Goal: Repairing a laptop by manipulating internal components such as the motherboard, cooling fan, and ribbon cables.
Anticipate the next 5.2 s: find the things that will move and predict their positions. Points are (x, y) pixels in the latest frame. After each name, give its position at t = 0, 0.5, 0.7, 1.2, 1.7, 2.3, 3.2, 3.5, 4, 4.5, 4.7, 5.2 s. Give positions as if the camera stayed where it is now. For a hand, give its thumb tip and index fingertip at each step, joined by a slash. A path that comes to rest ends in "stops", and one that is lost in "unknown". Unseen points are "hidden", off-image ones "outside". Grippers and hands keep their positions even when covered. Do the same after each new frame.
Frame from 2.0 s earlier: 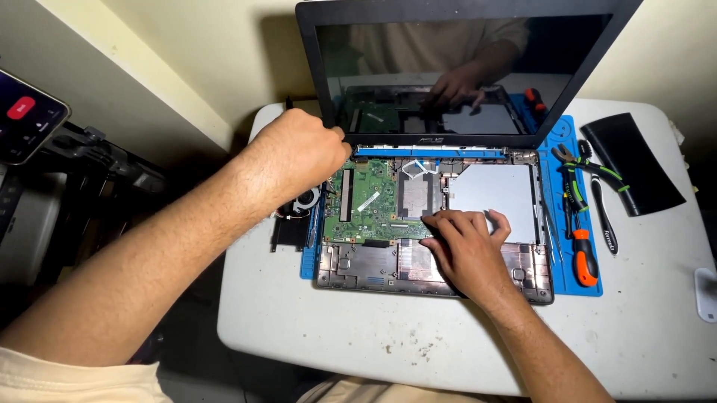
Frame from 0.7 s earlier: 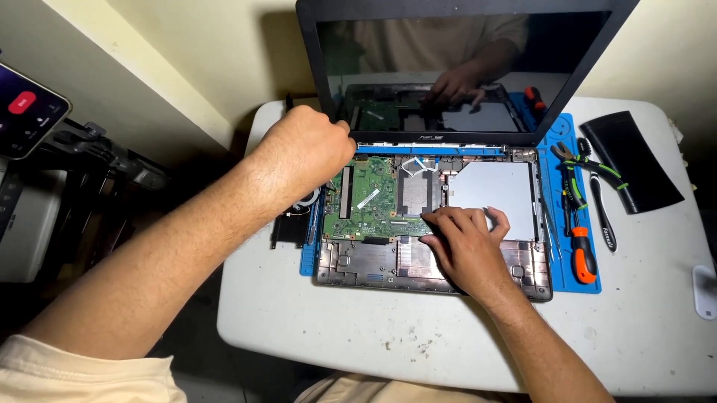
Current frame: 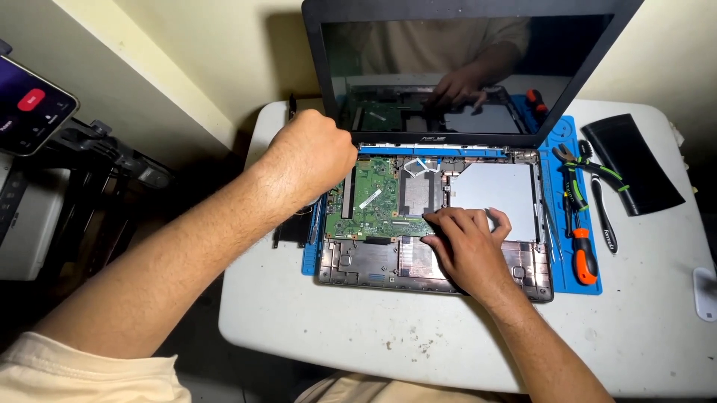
thin screwdriver with dark handle and yellowish band: hidden hidden hidden hidden (368, 211) (375, 229) (387, 231) (388, 232) (310, 180) (304, 154) (304, 155) (318, 149)
left hand: (318, 155)/(313, 165) (323, 151)/(325, 154) (320, 154)/(316, 162) (309, 155)/(301, 170) (357, 212)/(352, 214) (364, 230)/(357, 232) (384, 233)/(376, 230) (386, 234)/(377, 233) (303, 186)/(291, 181) (293, 148)/(289, 151) (293, 147)/(287, 150) (310, 133)/(304, 144)
right hand: (425, 238)/(428, 219) (425, 238)/(427, 219) (425, 239)/(427, 219) (425, 238)/(428, 219) (445, 223)/(448, 207) (457, 222)/(456, 225) (431, 244)/(431, 230) (423, 248)/(415, 233) (425, 239)/(427, 215) (420, 232)/(424, 216) stops

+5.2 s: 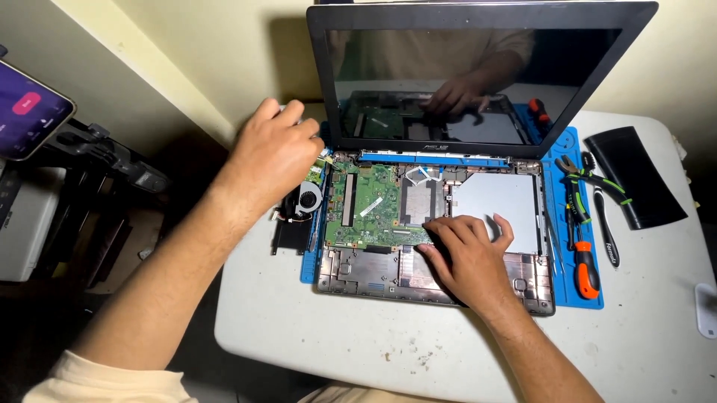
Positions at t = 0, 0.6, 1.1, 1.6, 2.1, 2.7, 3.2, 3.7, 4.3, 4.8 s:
thin screwdriver with dark handle and yellowish band: (322, 158) hidden hidden hidden hidden (329, 156) (334, 152) (333, 147) (306, 159) (310, 158)
left hand: (315, 142)/(307, 153) (332, 137)/(323, 146) (338, 127)/(331, 139) (321, 124)/(316, 133) (320, 126)/(305, 142) (310, 124)/(302, 139) (304, 126)/(299, 142) (322, 130)/(293, 151) (292, 157)/(289, 151) (299, 150)/(291, 151)
right hand: (422, 246)/(427, 227) (424, 249)/(427, 228) (425, 249)/(427, 228) (425, 250)/(427, 228) (423, 251)/(430, 227) (460, 259)/(475, 218) (459, 256)/(475, 213) (457, 257)/(475, 213) (461, 239)/(469, 215) (463, 239)/(471, 215)

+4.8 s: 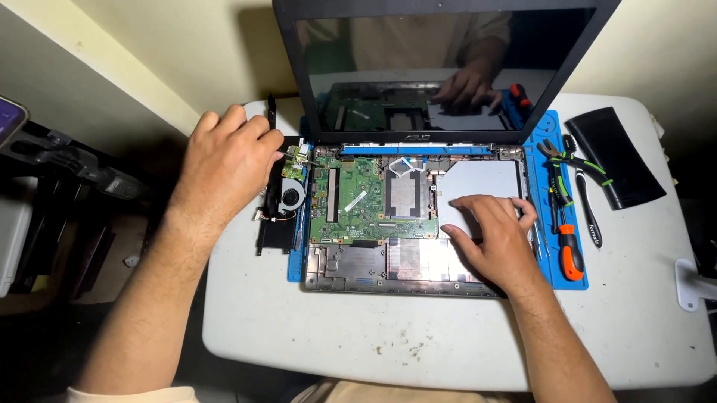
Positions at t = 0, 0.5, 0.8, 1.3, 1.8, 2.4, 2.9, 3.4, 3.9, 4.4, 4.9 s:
thin screwdriver with dark handle and yellowish band: (288, 156) (290, 154) (301, 153) (313, 151) (313, 149) (314, 152) (306, 150) (296, 148) (375, 227) (383, 228) (390, 237)
left hand: (276, 148)/(267, 149) (277, 145)/(269, 148) (293, 136)/(289, 144) (293, 129)/(293, 135) (293, 131)/(303, 127) (295, 129)/(301, 129) (301, 129)/(306, 130) (283, 134)/(272, 144) (367, 233)/(357, 228) (380, 236)/(370, 229) (392, 242)/(383, 233)
right hand: (448, 230)/(455, 205) (449, 230)/(455, 206) (447, 230)/(454, 207) (449, 230)/(455, 207) (449, 230)/(454, 207) (449, 231)/(455, 207) (449, 230)/(455, 207) (448, 230)/(454, 207) (434, 236)/(437, 224) (452, 223)/(452, 220) (423, 238)/(421, 235)

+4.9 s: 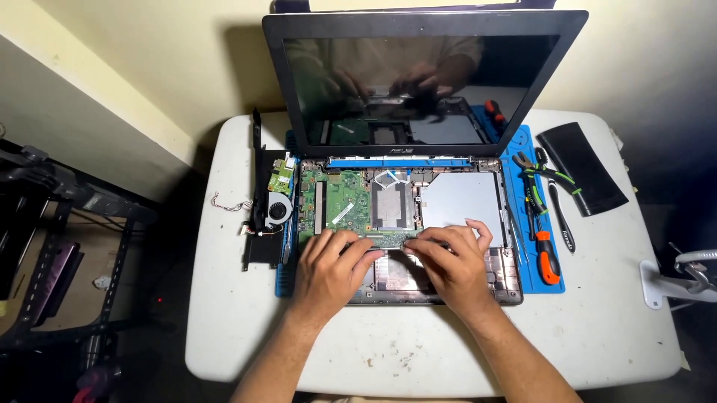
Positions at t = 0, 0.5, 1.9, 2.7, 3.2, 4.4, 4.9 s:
thin screwdriver with dark handle and yellowish band: (379, 249) (379, 251) (327, 183) (334, 180) (354, 179) hidden hidden
left hand: (381, 254)/(372, 245) (379, 256)/(371, 249) (319, 182)/(315, 180) (320, 171)/(321, 174) (354, 162)/(348, 171) (351, 145)/(347, 154) (353, 146)/(349, 155)
right hand: (411, 248)/(409, 246) (406, 253)/(403, 248) (401, 256)/(405, 227) (404, 251)/(406, 231) stops

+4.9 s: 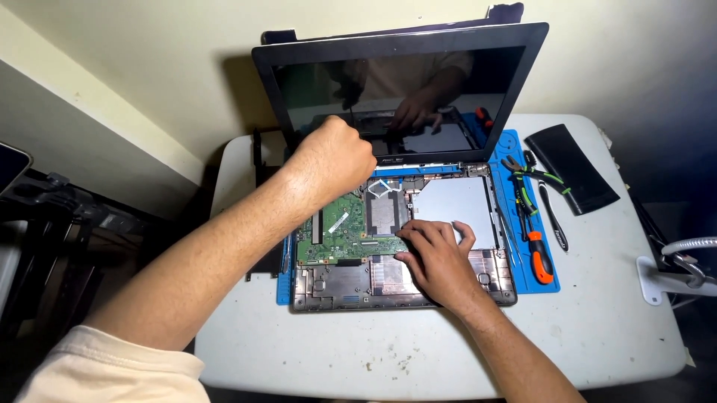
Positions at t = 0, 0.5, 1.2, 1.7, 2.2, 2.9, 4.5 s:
left hand: (340, 157)/(337, 166) (344, 155)/(343, 162) (340, 160)/(337, 168) (341, 162)/(338, 169) (339, 159)/(336, 166) (338, 179)/(326, 170) unknown
right hand: (398, 255)/(400, 237) (397, 255)/(399, 236) (396, 256)/(399, 236) (397, 256)/(399, 236) (397, 255)/(400, 237) (404, 246)/(410, 219) unknown

